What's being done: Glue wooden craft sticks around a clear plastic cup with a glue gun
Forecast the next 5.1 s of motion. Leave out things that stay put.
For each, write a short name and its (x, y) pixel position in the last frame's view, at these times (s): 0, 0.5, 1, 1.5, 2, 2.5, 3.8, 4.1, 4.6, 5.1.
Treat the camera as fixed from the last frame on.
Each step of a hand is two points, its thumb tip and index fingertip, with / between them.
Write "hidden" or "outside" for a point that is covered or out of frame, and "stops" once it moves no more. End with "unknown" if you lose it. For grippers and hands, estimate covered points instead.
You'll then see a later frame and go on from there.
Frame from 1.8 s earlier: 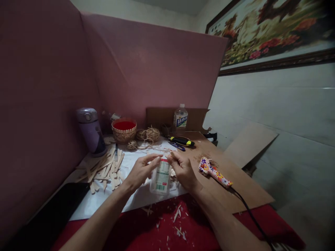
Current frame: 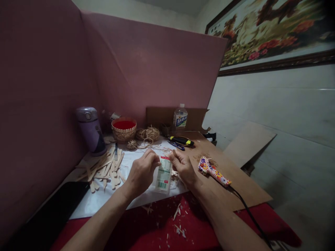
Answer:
clear plastic cup with label: (163, 174) (162, 173) (160, 180) (161, 175) (160, 184) (162, 179) (163, 169) (157, 164) (153, 159) (153, 160)
left hand: (158, 160)/(158, 165) (160, 159)/(158, 164) (154, 156)/(151, 162) (152, 154)/(153, 151) (154, 155)/(151, 162) (161, 160)/(159, 161) (167, 163)/(162, 151) (159, 159)/(161, 153) (152, 155)/(157, 149) (153, 154)/(156, 149)
right hand: (168, 153)/(174, 163) (169, 153)/(174, 162) (166, 158)/(172, 167) (168, 155)/(175, 164) (164, 160)/(172, 169) (167, 157)/(174, 166) (174, 149)/(175, 155) (179, 143)/(177, 151) (176, 147)/(172, 153) (169, 163)/(166, 153)

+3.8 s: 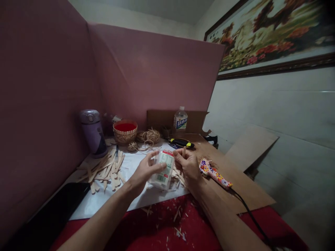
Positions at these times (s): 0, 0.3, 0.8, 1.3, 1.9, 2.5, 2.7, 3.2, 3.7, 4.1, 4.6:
clear plastic cup with label: (163, 169) (157, 165) (153, 160) (153, 161) (154, 161) (154, 161) (154, 161) (149, 156) (150, 157) (154, 161) (160, 168)
left hand: (166, 163)/(162, 153) (158, 159)/(161, 154) (153, 155)/(157, 150) (153, 155)/(156, 151) (154, 155)/(157, 150) (155, 156)/(157, 150) (155, 156)/(158, 151) (150, 152)/(151, 148) (150, 152)/(152, 149) (156, 156)/(156, 151) (162, 160)/(163, 155)
right hand: (173, 150)/(175, 156) (179, 144)/(177, 152) (175, 148)/(172, 154) (169, 164)/(166, 154) (168, 156)/(166, 152) (167, 153)/(165, 156) (169, 151)/(167, 155) (175, 148)/(173, 155) (168, 157)/(164, 159) (169, 158)/(164, 157) (167, 154)/(164, 153)

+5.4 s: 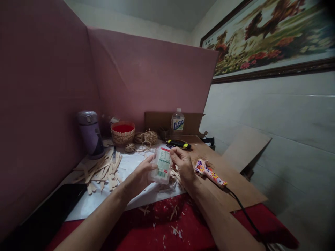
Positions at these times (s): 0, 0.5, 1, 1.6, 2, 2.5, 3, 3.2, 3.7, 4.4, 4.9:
clear plastic cup with label: (162, 165) (164, 165) (165, 166) (166, 164) (167, 164) (169, 159) (166, 162) (167, 161) (166, 163) (165, 164) (167, 161)
left hand: (159, 164)/(166, 154) (163, 169)/(167, 154) (165, 171)/(168, 154) (165, 171)/(169, 156) (166, 169)/(170, 157) (163, 164)/(162, 161) (157, 161)/(154, 167) (160, 161)/(158, 164) (156, 162)/(156, 168) (153, 161)/(156, 166) (155, 159)/(156, 163)
right hand: (169, 150)/(170, 157) (172, 150)/(172, 157) (172, 150)/(173, 157) (174, 149)/(175, 156) (175, 149)/(176, 155) (178, 147)/(179, 153) (174, 149)/(176, 156) (176, 147)/(179, 156) (173, 150)/(176, 158) (173, 149)/(176, 158) (176, 147)/(178, 156)

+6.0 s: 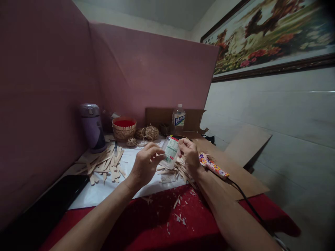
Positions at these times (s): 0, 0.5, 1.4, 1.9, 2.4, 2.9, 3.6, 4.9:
clear plastic cup with label: (170, 152) (168, 153) (166, 154) (163, 150) (157, 145) (156, 144) (158, 146) (155, 142)
floral-patterned glue gun: (211, 165) (211, 165) (211, 165) (211, 165) (211, 165) (207, 162) (197, 141) (175, 147)
left hand: (162, 153)/(164, 155) (155, 150)/(155, 155) (151, 148)/(151, 143) (164, 153)/(168, 147) (160, 149)/(162, 143) (152, 142)/(158, 140) stops
right hand: (177, 139)/(179, 148) (177, 139)/(179, 149) (174, 141)/(175, 149) (183, 137)/(178, 139) (173, 140)/(172, 145) (207, 169)/(205, 160) (194, 154)/(203, 168) (173, 158)/(187, 175)

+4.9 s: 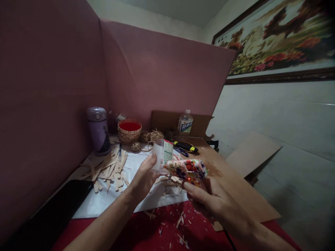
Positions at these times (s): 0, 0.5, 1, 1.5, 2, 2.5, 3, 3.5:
clear plastic cup with label: (163, 155) (163, 156) (163, 156) (163, 156) (164, 159) (151, 153) (145, 164) (143, 162)
floral-patterned glue gun: (187, 172) (186, 172) (186, 171) (187, 171) (201, 158) (211, 173) (208, 171) (208, 171)
left hand: (159, 153)/(167, 152) (159, 154)/(166, 152) (160, 154)/(166, 153) (159, 154)/(167, 153) (158, 153)/(163, 154) (152, 153)/(147, 151) (145, 153)/(148, 153) (132, 156)/(136, 154)
right hand: (183, 182)/(196, 201) (182, 183)/(195, 198) (182, 182)/(194, 198) (182, 181)/(193, 196) (197, 165)/(201, 181) (215, 176)/(212, 171) (171, 153)/(171, 159) (115, 135)/(119, 135)

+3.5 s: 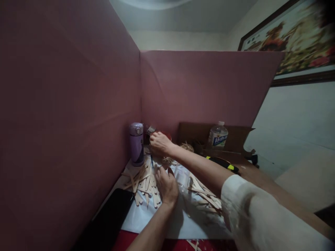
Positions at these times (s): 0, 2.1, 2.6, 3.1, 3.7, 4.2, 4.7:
clear plastic cup with label: (182, 178) (185, 186) (185, 186) (186, 183) (190, 183) stops
translucent hot glue stick: hidden hidden hidden hidden (186, 129) (184, 166) (184, 172)
left hand: (167, 169)/(170, 167) (174, 179)/(176, 175) (172, 177)/(176, 175) (172, 176)/(173, 173) (174, 161)/(173, 161) (192, 165)/(190, 166) (190, 165)/(188, 167)

